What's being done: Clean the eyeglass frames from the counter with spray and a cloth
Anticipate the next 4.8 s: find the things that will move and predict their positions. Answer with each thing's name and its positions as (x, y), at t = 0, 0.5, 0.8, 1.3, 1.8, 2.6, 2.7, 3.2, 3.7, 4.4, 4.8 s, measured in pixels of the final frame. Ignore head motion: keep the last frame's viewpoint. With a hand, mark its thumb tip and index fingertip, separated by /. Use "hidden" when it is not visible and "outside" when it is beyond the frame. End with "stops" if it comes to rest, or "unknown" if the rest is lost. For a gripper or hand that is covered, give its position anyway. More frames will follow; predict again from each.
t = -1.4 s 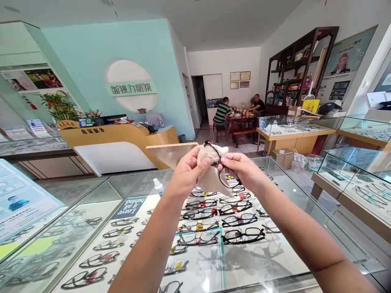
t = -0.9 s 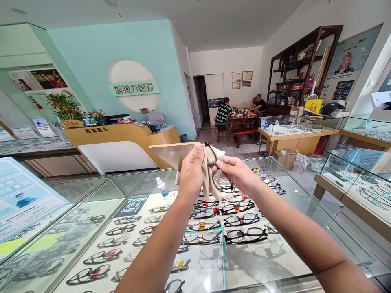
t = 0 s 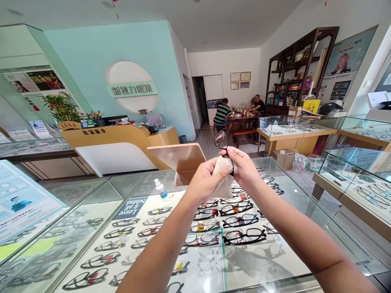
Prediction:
black-framed eyeglasses: (225, 152) (226, 149) (234, 150) (231, 160) (225, 152) (210, 141) (212, 141) stops
beige cleaning cloth: (222, 175) (219, 177) (198, 162) (203, 167) (194, 167) (182, 165) (182, 165) (185, 164) stops
left hand: (236, 167)/(232, 167) (220, 152)/(226, 162) (207, 150)/(205, 146) (226, 166)/(212, 141) (220, 161)/(197, 141) (204, 153)/(181, 136) (204, 153)/(183, 136) (204, 153)/(186, 137) (206, 152)/(191, 137) (205, 151)/(186, 134) (206, 153)/(184, 136)
right hand: (226, 148)/(223, 153) (228, 146)/(227, 152) (236, 144)/(236, 154) (231, 155)/(235, 171) (242, 150)/(237, 140) (235, 151)/(241, 132) (236, 150)/(242, 131) (237, 150)/(243, 133) (239, 151)/(246, 133) (239, 154)/(245, 132) (240, 151)/(243, 131)

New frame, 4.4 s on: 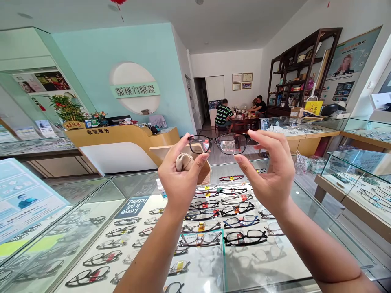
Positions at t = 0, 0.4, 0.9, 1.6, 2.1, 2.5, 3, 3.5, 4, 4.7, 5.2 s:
right hand: (240, 156)/(246, 135) (241, 153)/(244, 133) (240, 153)/(242, 131) (239, 153)/(239, 135) (239, 154)/(242, 141) (240, 155)/(241, 141) (241, 155)/(247, 136) (241, 156)/(245, 136) (249, 152)/(246, 134) (253, 141)/(248, 140) (252, 139)/(251, 143)

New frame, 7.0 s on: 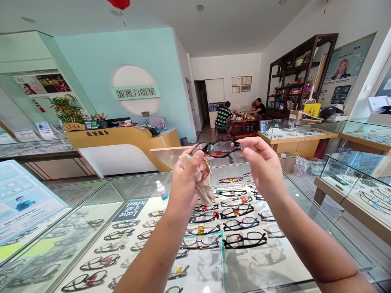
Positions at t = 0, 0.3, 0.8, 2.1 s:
black-framed eyeglasses: (215, 149) (219, 157) (229, 154) (268, 197)
beige cleaning cloth: (203, 181) (212, 196) (213, 198) (205, 185)
left hand: (204, 150)/(200, 148) (217, 160)/(220, 167) (227, 161)/(230, 169) (223, 191)/(211, 192)
right hand: (242, 151)/(238, 145) (225, 169)/(221, 165) (234, 166)/(229, 167) (273, 207)/(273, 209)

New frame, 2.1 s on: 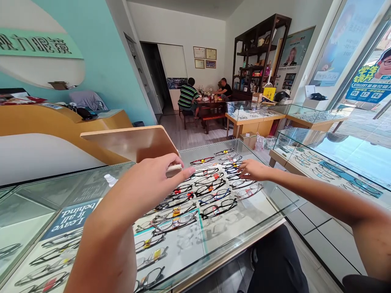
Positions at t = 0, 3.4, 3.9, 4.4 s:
beige cleaning cloth: (173, 168) hidden hidden (257, 213)
blue-framed eyeglasses: (214, 197) (210, 192) (195, 159) (204, 119)
right hand: (240, 179)/(241, 180) (218, 182)/(218, 183) (204, 161)/(200, 160) (214, 142)/(202, 143)

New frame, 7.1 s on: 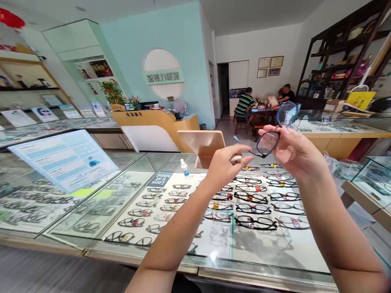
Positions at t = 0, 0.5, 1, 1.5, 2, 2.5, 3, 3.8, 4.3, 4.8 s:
beige cleaning cloth: (236, 159) (173, 159) (187, 168) (204, 179) (231, 204) (223, 201) (223, 207) (221, 208) hidden hidden
blue-framed eyeglasses: (277, 130) (283, 128) (287, 133) (271, 163) (264, 170) (249, 181) (249, 182) (248, 184) (244, 189) (251, 182)
small white spray bottle: (185, 168) (185, 168) (183, 167) (200, 159) (232, 181) (224, 181) (224, 180) (223, 182) (230, 186) (233, 190)
left hand: (251, 155)/(249, 150) (179, 155)/(173, 154) (190, 167)/(186, 168) (208, 158)/(205, 158) (240, 184)/(236, 185) (217, 167)/(229, 188) (217, 168)/(228, 187) (223, 165)/(225, 185) (237, 177)/(228, 195) (242, 184)/(231, 200)
right hand: (280, 128)/(277, 132) (287, 127)/(281, 131) (289, 135)/(287, 137) (271, 165)/(273, 168) (265, 171)/(266, 175) (251, 182)/(251, 184) (250, 182)/(251, 185) (248, 183)/(251, 188) (245, 189)/(248, 193) (252, 181)/(252, 186)

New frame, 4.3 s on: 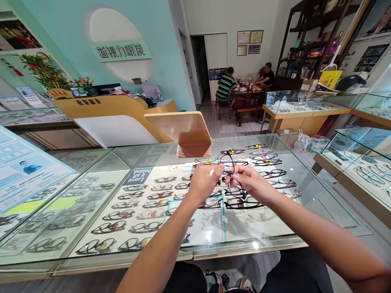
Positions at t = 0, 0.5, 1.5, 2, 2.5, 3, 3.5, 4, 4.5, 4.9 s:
beige cleaning cloth: hidden hidden (172, 178) (168, 170) (163, 158) (217, 148) (219, 145) (223, 150) (229, 149) (229, 150)
blue-framed eyeglasses: (231, 174) (238, 166) (247, 157) (248, 157) (252, 153) (255, 109) (247, 109) (238, 115) (234, 117) (237, 115)
small white spray bottle: (214, 174) (218, 177) (164, 155) (172, 159) (168, 157) stops
left hand: (222, 163)/(214, 184) (228, 170)/(218, 188) (171, 153)/(168, 155) (179, 158)/(172, 159) (161, 150)/(157, 147) (229, 127)/(222, 121) (224, 113)/(215, 123) (226, 115)/(219, 126) (240, 129)/(225, 124) (246, 135)/(242, 137)
right hand: (231, 174)/(235, 178) (239, 165)/(239, 170) (251, 154)/(247, 158) (252, 154)/(248, 158) (256, 151)/(252, 154) (260, 103)/(255, 109) (252, 102)/(246, 110) (239, 110)/(233, 117) (235, 113)/(232, 119) (238, 111)/(238, 119)

